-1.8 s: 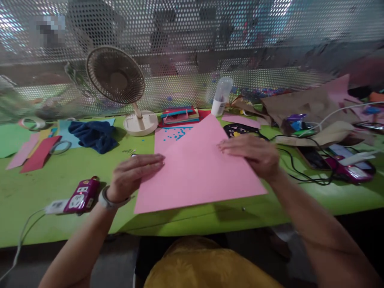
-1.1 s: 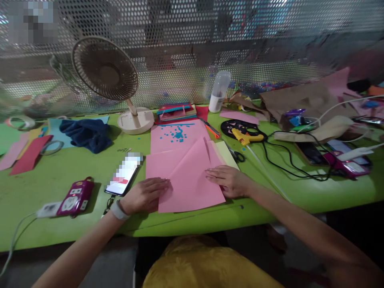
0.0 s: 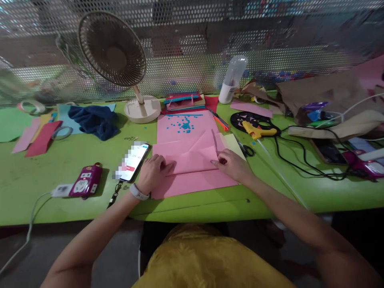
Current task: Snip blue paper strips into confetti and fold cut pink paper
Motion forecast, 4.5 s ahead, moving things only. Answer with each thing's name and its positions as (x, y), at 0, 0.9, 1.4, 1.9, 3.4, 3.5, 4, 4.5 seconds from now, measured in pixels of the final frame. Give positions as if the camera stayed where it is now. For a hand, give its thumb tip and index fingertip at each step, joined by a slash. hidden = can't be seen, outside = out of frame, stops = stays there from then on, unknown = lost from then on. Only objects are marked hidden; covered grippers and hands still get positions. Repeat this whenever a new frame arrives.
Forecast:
left hand: (170, 163)/(165, 165) (199, 193)/(201, 168) (200, 193)/(201, 168) (199, 193)/(202, 169) (172, 180)/(167, 157) (169, 171)/(163, 153) (169, 165)/(168, 156) (167, 165)/(169, 156)
right hand: (213, 161)/(221, 165) (214, 162)/(221, 164) (215, 162)/(223, 164) (214, 162)/(216, 158) (204, 191)/(196, 167) (204, 191)/(196, 167) unknown

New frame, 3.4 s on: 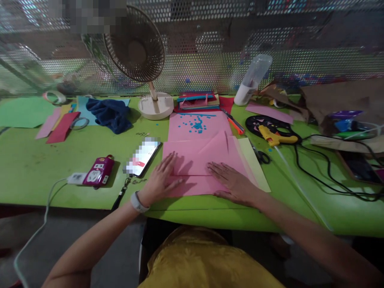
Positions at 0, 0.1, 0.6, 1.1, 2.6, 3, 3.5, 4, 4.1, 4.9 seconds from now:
cut pink paper sheet: (205, 158) (205, 159) (206, 158) (206, 158) (213, 157) stops
left hand: (182, 180)/(179, 155) (179, 169)/(174, 151) (180, 163)/(179, 154) (177, 163)/(180, 154) (202, 172)/(199, 151) (203, 171)/(198, 155) (199, 159)/(196, 153) (200, 159)/(195, 155) stops

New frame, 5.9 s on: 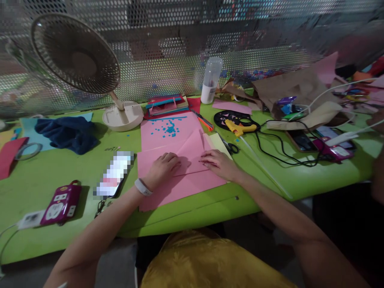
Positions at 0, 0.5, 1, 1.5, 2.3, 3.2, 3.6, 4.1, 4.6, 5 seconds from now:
left hand: (180, 165)/(182, 164) (181, 168)/(186, 159) (183, 171)/(187, 159) (184, 172)/(186, 159) (184, 172)/(188, 158) (183, 171)/(187, 160) (184, 172)/(187, 161) (183, 173)/(187, 159) (166, 175)/(171, 161) (165, 175)/(171, 162)
right hand: (204, 164)/(198, 162) (203, 167)/(198, 162) (192, 184)/(186, 163) (187, 194)/(184, 167) (198, 156)/(195, 142) (189, 178)/(185, 156) (187, 188)/(184, 161) (188, 188)/(185, 161) (192, 179)/(189, 163) (169, 180)/(182, 181)

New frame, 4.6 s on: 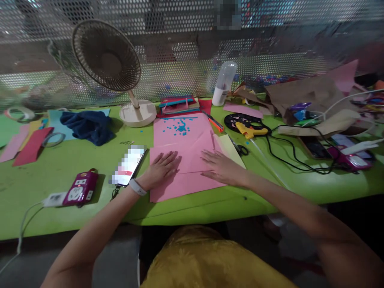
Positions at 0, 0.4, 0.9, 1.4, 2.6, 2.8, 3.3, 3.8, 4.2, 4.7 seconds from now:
cut pink paper sheet: (196, 158) (195, 158) (196, 158) (199, 156) (198, 155) (198, 155) (193, 156) (193, 157) (192, 157) (188, 151)
left hand: (176, 170)/(182, 157) (175, 170)/(181, 158) (176, 171)/(181, 158) (192, 174)/(194, 156) unknown
right hand: (202, 176)/(199, 161) (179, 175)/(191, 177) (211, 172)/(223, 172) (199, 152)/(197, 138) (199, 146)/(195, 135) (203, 160)/(197, 148) (204, 166)/(198, 151) (205, 167)/(202, 147) (216, 151)/(211, 138) (213, 157)/(210, 153)

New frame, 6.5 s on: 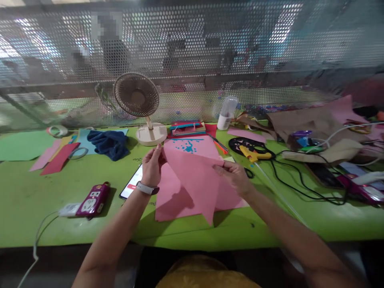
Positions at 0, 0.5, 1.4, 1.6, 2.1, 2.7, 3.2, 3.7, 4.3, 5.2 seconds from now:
cut pink paper sheet: (197, 174) (202, 161) (199, 179) stops
left hand: (162, 146)/(163, 154) (167, 173)/(163, 169) (179, 185)/(168, 188) (179, 185)/(169, 186) (179, 185)/(169, 186) (178, 184)/(170, 184) (178, 183)/(170, 185) (178, 185)/(178, 173) (183, 186)/(183, 183) (191, 194)/(182, 180)
right hand: (213, 168)/(211, 170) (227, 176)/(222, 177) (217, 190)/(215, 187) (217, 190)/(215, 186) (216, 190)/(215, 184) (216, 186)/(220, 188) (217, 186)/(217, 185) (217, 187)/(213, 174) (217, 188)/(212, 180) (217, 188)/(212, 180)

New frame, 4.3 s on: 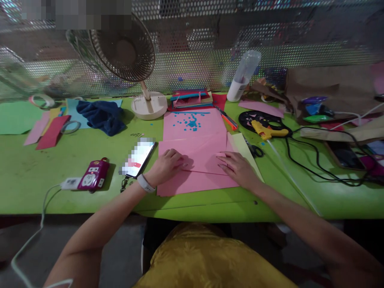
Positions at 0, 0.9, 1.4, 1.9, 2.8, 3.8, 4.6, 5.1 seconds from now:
cut pink paper sheet: (204, 158) (204, 157) (203, 156) (203, 156) (208, 156) (205, 156) (205, 157) (196, 155)
left hand: (185, 163)/(185, 161) (193, 171)/(184, 157) (179, 168)/(178, 156) (176, 161)/(181, 155) (202, 179)/(205, 157) (196, 184)/(200, 158) (188, 191)/(193, 164) (196, 199)/(201, 170)
right hand: (221, 166)/(216, 158) (222, 166)/(217, 158) (221, 166)/(217, 157) (221, 166)/(217, 157) (209, 149)/(209, 131) (210, 165)/(209, 149) (218, 168)/(218, 150) (223, 124)/(226, 114)

